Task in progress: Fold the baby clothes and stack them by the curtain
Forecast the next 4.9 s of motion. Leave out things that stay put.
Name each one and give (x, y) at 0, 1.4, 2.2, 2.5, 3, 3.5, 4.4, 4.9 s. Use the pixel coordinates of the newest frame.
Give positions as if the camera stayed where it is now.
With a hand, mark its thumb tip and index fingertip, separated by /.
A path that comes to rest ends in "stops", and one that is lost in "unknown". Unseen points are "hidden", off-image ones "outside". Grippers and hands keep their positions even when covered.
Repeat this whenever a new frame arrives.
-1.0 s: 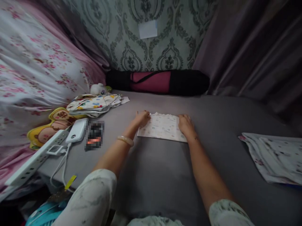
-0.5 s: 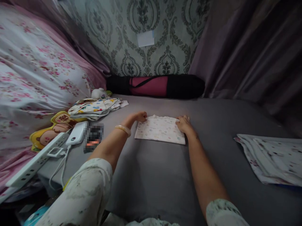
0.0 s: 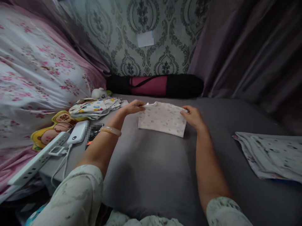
white baby garment with faint print: (162, 119) (161, 125) (161, 125) (161, 125) (161, 125) (161, 125) (161, 125) (165, 125)
left hand: (144, 109)/(144, 110) (158, 120)/(161, 116) (156, 119)/(153, 115) (156, 120)/(153, 115) (150, 119)/(149, 114) (156, 120)/(154, 115) (161, 124)/(161, 118) (146, 116)/(147, 113)
right hand: (182, 111)/(180, 108) (161, 124)/(161, 116) (171, 121)/(176, 117) (172, 120)/(178, 117) (172, 122)/(178, 118) (167, 121)/(170, 117) (164, 124)/(166, 118) (154, 121)/(157, 116)

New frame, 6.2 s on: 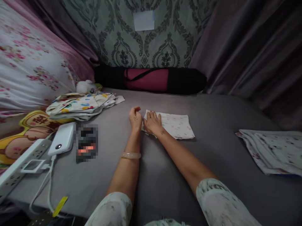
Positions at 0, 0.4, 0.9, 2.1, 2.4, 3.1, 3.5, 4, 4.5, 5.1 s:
white baby garment with faint print: (168, 125) (168, 125) (166, 125) (167, 127) (187, 128) outside outside outside outside (277, 140)
left hand: (137, 112)/(140, 108) (136, 112)/(140, 107) (142, 115)/(142, 117) (151, 118)/(147, 112) unknown
right hand: (144, 118)/(148, 112) (141, 118)/(144, 113) (192, 116)/(189, 114) (187, 127)/(186, 125) (208, 125)/(207, 124) outside outside outside outside outside

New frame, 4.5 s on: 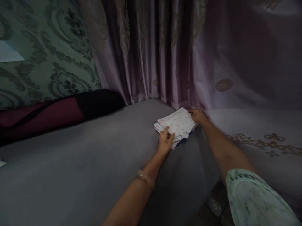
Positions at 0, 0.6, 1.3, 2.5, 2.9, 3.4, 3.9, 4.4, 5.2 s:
white baby garment with faint print: (178, 122) (158, 135) stops
left hand: (173, 134)/(169, 127) (148, 148)/(152, 147) (51, 175)/(59, 174) unknown
right hand: (191, 114)/(188, 112) (174, 113)/(174, 110) (91, 157)/(87, 158) (82, 163)/(80, 162) (82, 163)/(79, 161) (68, 148)/(70, 148) (47, 177)/(42, 165) (48, 166)/(54, 161) (52, 163)/(50, 163)

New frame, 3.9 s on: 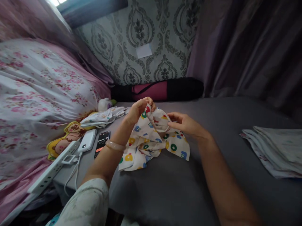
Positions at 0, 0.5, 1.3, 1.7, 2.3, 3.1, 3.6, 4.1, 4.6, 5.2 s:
baby shirt with colorful letters: (152, 137) (151, 136) (147, 138) (149, 127) (156, 80) (171, 96) (164, 94) (150, 143) (166, 162) (166, 151)
left hand: (150, 99)/(150, 105) (152, 118)/(146, 101) (125, 126)/(126, 125) (119, 102)/(122, 100) (118, 56)/(123, 60) (126, 52)/(132, 51) (113, 52)/(118, 50) (87, 51)/(97, 57) (146, 119)/(146, 119) (148, 116)/(150, 115)
right hand: (167, 125)/(163, 118) (163, 120)/(163, 119) (164, 119)/(161, 119) (172, 96)/(172, 98) (205, 36)/(202, 37) (215, 39)/(211, 44) (246, 28)/(232, 31) (228, 40)/(223, 45) (185, 119)/(184, 119) (183, 116)/(183, 117)

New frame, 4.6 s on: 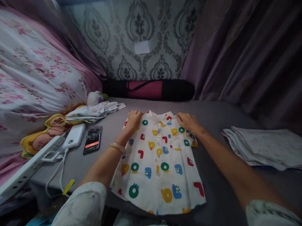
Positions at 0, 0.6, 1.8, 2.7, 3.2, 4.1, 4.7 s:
baby shirt with colorful letters: (159, 157) (159, 147) (160, 145) (160, 145) (161, 144) (158, 144) (158, 143)
left hand: (142, 115)/(142, 116) (143, 113)/(144, 112) (149, 112)/(151, 112) (172, 121)/(171, 116) (169, 124)/(168, 119) (134, 116)/(132, 116) (128, 117)/(126, 116)
right hand: (179, 117)/(177, 117) (176, 115)/(176, 116) (167, 112)/(167, 113) (191, 118)/(192, 119) (172, 121)/(173, 116) (141, 121)/(142, 116) (138, 123)/(140, 117)

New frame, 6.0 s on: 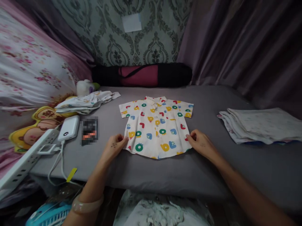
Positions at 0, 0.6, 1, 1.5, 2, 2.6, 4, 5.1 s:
left hand: (129, 137)/(125, 142) (123, 140)/(123, 142) (148, 127)/(146, 119) (146, 111)/(144, 106) (146, 106)/(144, 102) (142, 135)/(142, 125) (159, 138)/(160, 138) (193, 110)/(192, 109)
right hand: (187, 136)/(189, 138) (191, 139)/(188, 140) (165, 133)/(165, 122) (163, 109)/(166, 104) (164, 106)/(166, 101) (169, 136)/(166, 125) (176, 148)/(167, 148) (185, 139)/(188, 143)

